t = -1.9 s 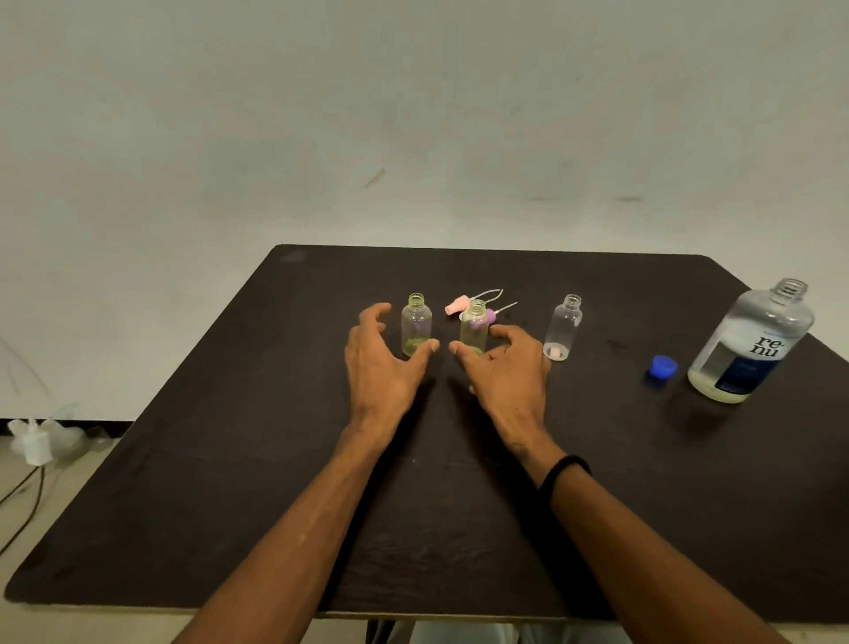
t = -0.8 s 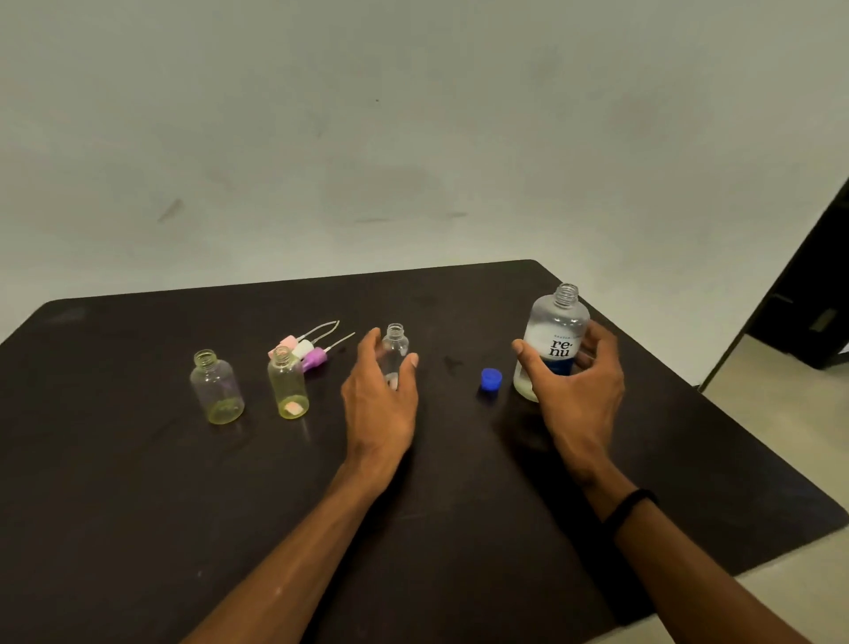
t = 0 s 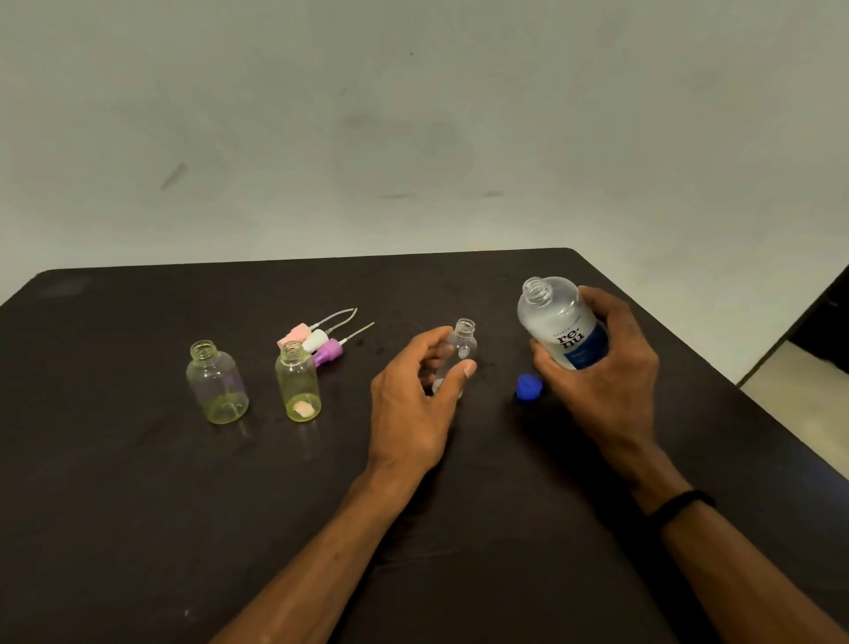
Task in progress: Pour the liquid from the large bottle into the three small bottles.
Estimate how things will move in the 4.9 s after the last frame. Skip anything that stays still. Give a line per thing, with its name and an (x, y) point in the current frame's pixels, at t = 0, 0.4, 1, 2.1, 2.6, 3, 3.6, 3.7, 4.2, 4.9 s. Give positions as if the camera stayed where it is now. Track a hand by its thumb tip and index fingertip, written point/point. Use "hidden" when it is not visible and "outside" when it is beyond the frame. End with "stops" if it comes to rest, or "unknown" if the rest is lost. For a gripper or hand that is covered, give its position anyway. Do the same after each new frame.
large renu bottle: (564, 325) (549, 334) (547, 333) (549, 325) stops
right hand: (535, 348)/(582, 296) (528, 363)/(562, 298) (532, 364)/(555, 300) (539, 357)/(558, 292) (541, 354)/(556, 290) (541, 352)/(555, 288) stops

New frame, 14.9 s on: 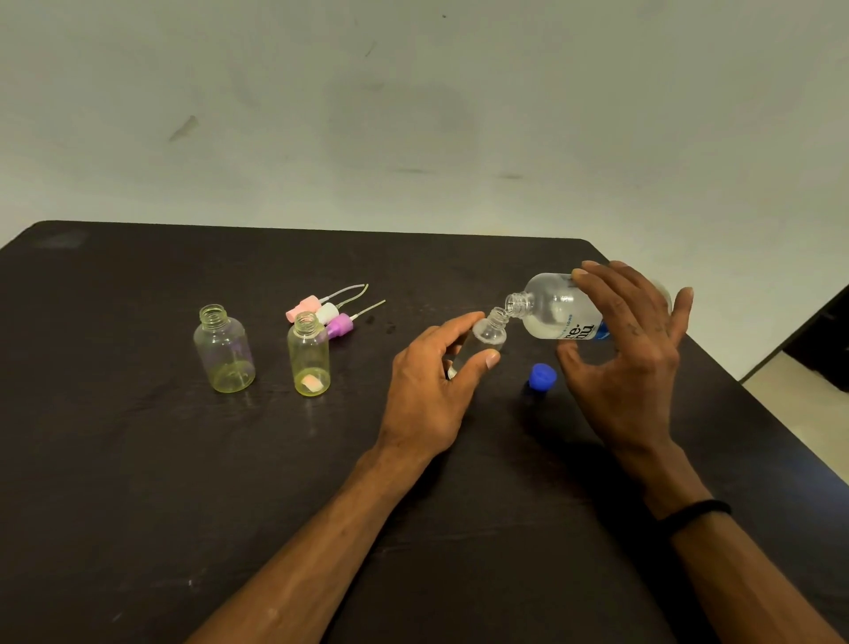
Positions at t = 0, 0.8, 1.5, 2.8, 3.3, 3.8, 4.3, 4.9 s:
large renu bottle: (577, 305) (574, 314) (606, 323) (612, 335) (612, 335) (604, 322) (585, 307) (577, 316)
small clear bottle: (480, 343) (481, 325) (481, 309) (483, 298) stops
slim small yellowish bottle: (309, 355) (309, 355) (309, 355) (355, 348) (506, 357) (491, 344) stops
left hand: (490, 351)/(477, 310) (490, 331)/(481, 294) (490, 319)/(463, 283) (369, 350)/(346, 338) (520, 362)/(504, 340) (504, 350)/(485, 313) (496, 359)/(484, 315) (505, 365)/(487, 316)
right hand: (566, 335)/(586, 274) (554, 339)/(600, 279) (574, 327)/(635, 295) (656, 316)/(676, 306) (604, 325)/(651, 300) (576, 323)/(634, 294) (553, 332)/(599, 275) (556, 343)/(584, 279)

